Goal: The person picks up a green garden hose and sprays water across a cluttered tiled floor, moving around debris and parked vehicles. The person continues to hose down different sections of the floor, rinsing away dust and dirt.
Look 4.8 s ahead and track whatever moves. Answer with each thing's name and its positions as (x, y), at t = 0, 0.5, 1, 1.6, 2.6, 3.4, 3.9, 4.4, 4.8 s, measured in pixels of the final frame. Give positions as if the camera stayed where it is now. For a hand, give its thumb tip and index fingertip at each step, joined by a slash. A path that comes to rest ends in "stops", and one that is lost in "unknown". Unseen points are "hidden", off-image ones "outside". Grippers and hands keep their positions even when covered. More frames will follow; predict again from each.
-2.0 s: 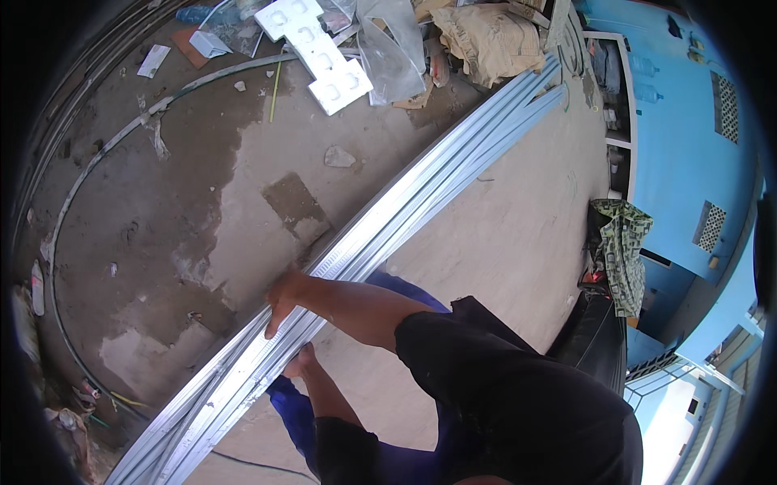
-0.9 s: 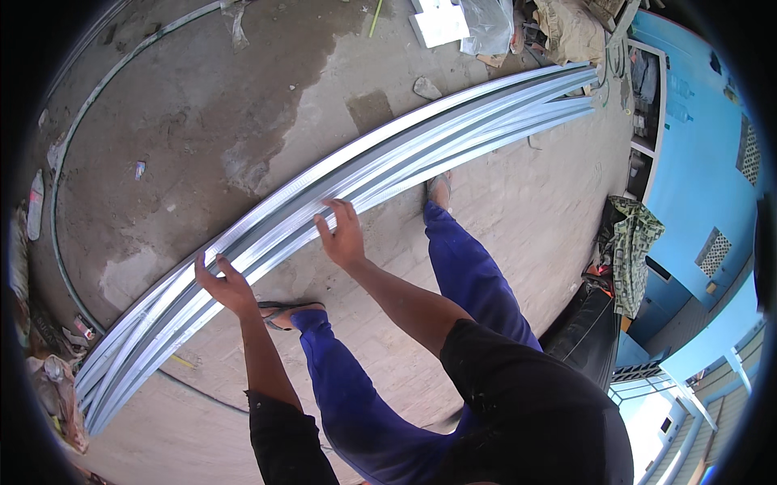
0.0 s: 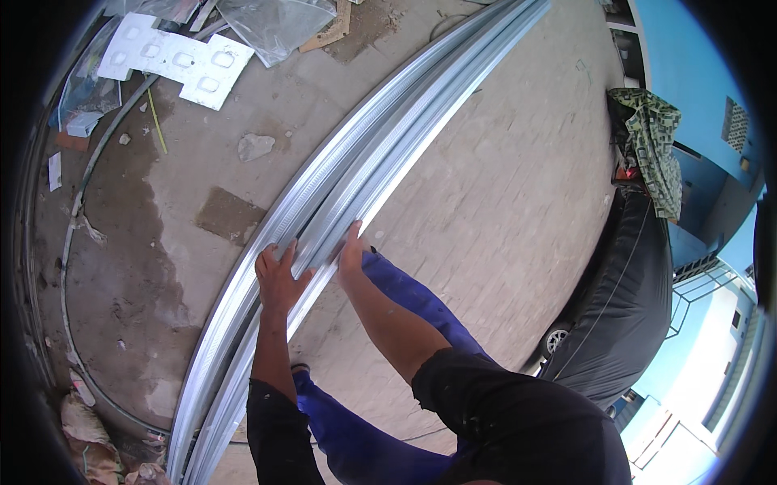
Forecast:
bundle of silver metal channels: (310, 224) (300, 235) (256, 226) (230, 250) (182, 331) outside stops
left hand: (309, 274)/(284, 246) (252, 220)/(247, 230) (209, 216)/(211, 224) (235, 284)/(209, 282) (158, 375)/(173, 361) (395, 446)/(377, 437) (439, 455)/(392, 424) (427, 469)/(388, 448) (604, 277)/(558, 293)
right hand: (354, 224)/(342, 226) (342, 227)/(312, 229) (303, 200)/(270, 204) (302, 186)/(283, 192) (205, 195)/(228, 191) (401, 355)/(394, 316) (550, 357)/(512, 350) (551, 304)/(510, 317) (625, 266)/(596, 265)

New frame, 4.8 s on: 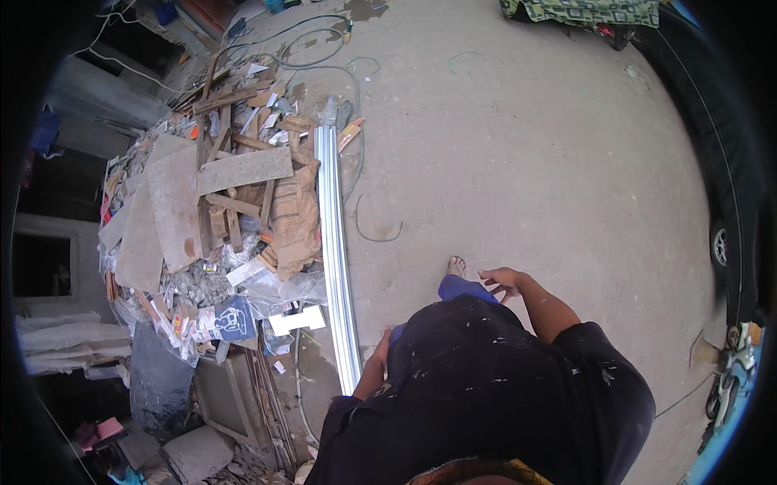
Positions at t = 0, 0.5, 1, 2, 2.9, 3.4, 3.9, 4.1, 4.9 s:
left hand: (390, 323)/(403, 333) (376, 228)/(383, 245) (398, 46)/(402, 63) (381, 63)/(384, 75) outside outside outside outside outside
right hand: (480, 269)/(485, 277) (471, 149)/(471, 158) (496, 149)/(495, 171) outside outside outside outside outside outside

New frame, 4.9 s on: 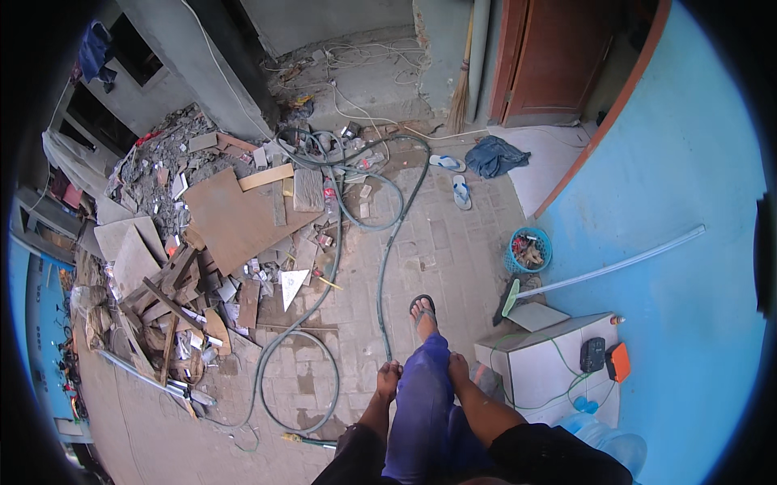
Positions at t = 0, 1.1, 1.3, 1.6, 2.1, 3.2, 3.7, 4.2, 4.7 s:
left hand: (397, 361)/(402, 363) (414, 360)/(418, 373) (405, 370)/(403, 371) (406, 351)/(405, 355) (422, 281)/(422, 284) (402, 306)/(400, 324) (370, 335)/(374, 344) (364, 320)/(365, 327) (396, 242)/(397, 249)
right hand: (448, 353)/(445, 356) (452, 341)/(449, 350) (455, 353)/(455, 362) (496, 347)/(498, 356) (451, 274)/(445, 282) (439, 294)/(446, 311) (456, 316)/(459, 316) (426, 270)/(429, 275) (438, 209)/(431, 217)

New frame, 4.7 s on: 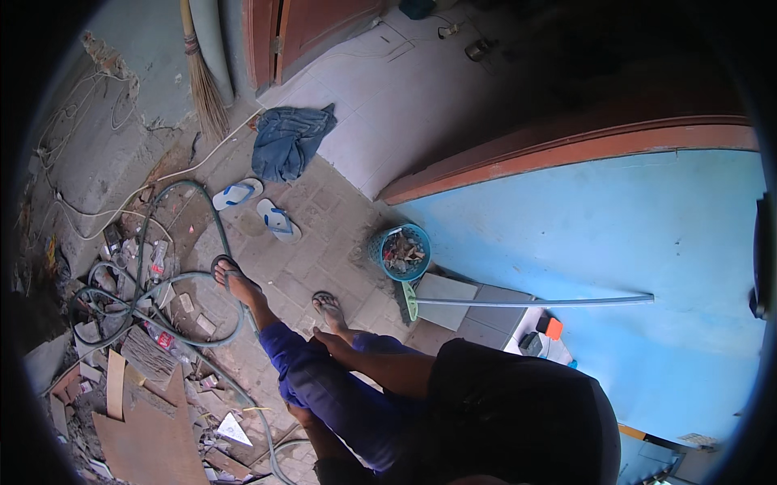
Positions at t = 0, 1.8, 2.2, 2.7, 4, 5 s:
green garden hose: (221, 230) (221, 230) (221, 230) (221, 230) (221, 230) (371, 468)
left hand: (296, 383)/(298, 377) (310, 385)/(317, 357) outside (451, 477)/(432, 464) outside outside
right hand: (310, 338)/(308, 344) (359, 270)/(359, 259) (312, 312)/(307, 283) (372, 444)/(360, 425) outside (366, 472)/(358, 468)

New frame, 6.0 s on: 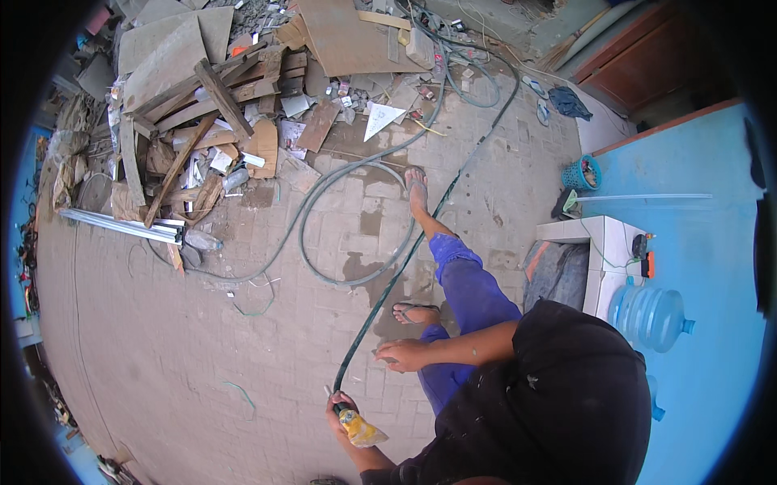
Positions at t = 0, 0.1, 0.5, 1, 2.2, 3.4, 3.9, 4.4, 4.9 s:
green garden hose: (354, 346) (313, 368) (323, 355) (333, 313) (413, 347) (391, 268) (369, 214) (367, 208) (350, 187)
yellow plastic bottle: (362, 430) (325, 453) (371, 357) (473, 322) (616, 279) stops
left hand: (333, 396)/(334, 398) (294, 423)/(296, 426) (332, 340)/(337, 344) (317, 302)/(313, 306) (465, 333)/(468, 340) (410, 356)/(419, 336) (451, 338)/(460, 310) (421, 299)/(420, 287) (355, 297)/(363, 297)
right hand: (390, 368)/(377, 359) (381, 366)/(375, 356) (364, 356)/(378, 350) (480, 310)/(477, 299) (517, 290)/(501, 290) (331, 255)/(324, 231) (308, 86)/(314, 71) (334, 102)/(329, 93) (271, 61)/(273, 83)

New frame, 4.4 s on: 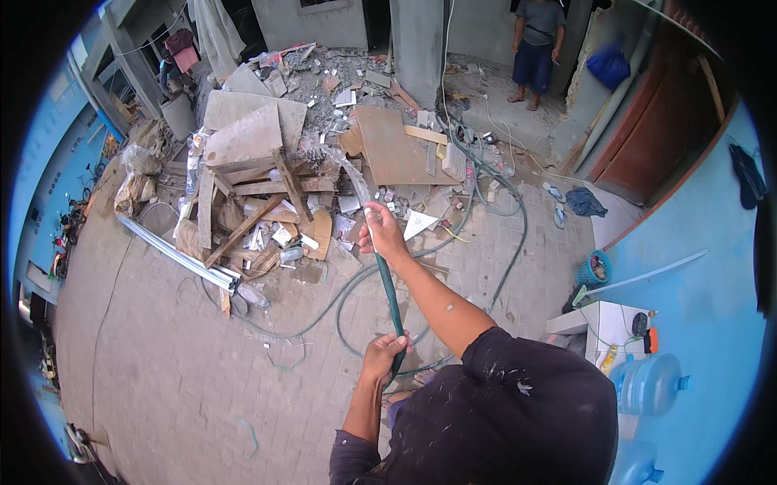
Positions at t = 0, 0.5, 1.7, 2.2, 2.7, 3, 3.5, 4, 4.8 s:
green garden hose: (390, 291) (359, 290) (310, 223) (325, 237) (333, 309) (310, 329) (314, 297) (328, 298) (452, 376)
left hand: (405, 339)/(408, 334) (364, 332)/(370, 336) (288, 183)/(297, 187) (341, 324)/(338, 331) (338, 386)/(335, 393) (306, 297)/(309, 300) (270, 242)/(274, 244) (343, 373)/(339, 378) (377, 431)/(373, 439)
right hand: (368, 214)/(367, 208) (337, 181)/(337, 195) (291, 179)/(290, 176) (303, 138)/(307, 129) (318, 225)/(319, 220) (269, 259)/(270, 243) (237, 246)/(236, 224) (307, 172)/(309, 165) (489, 299)/(489, 300)

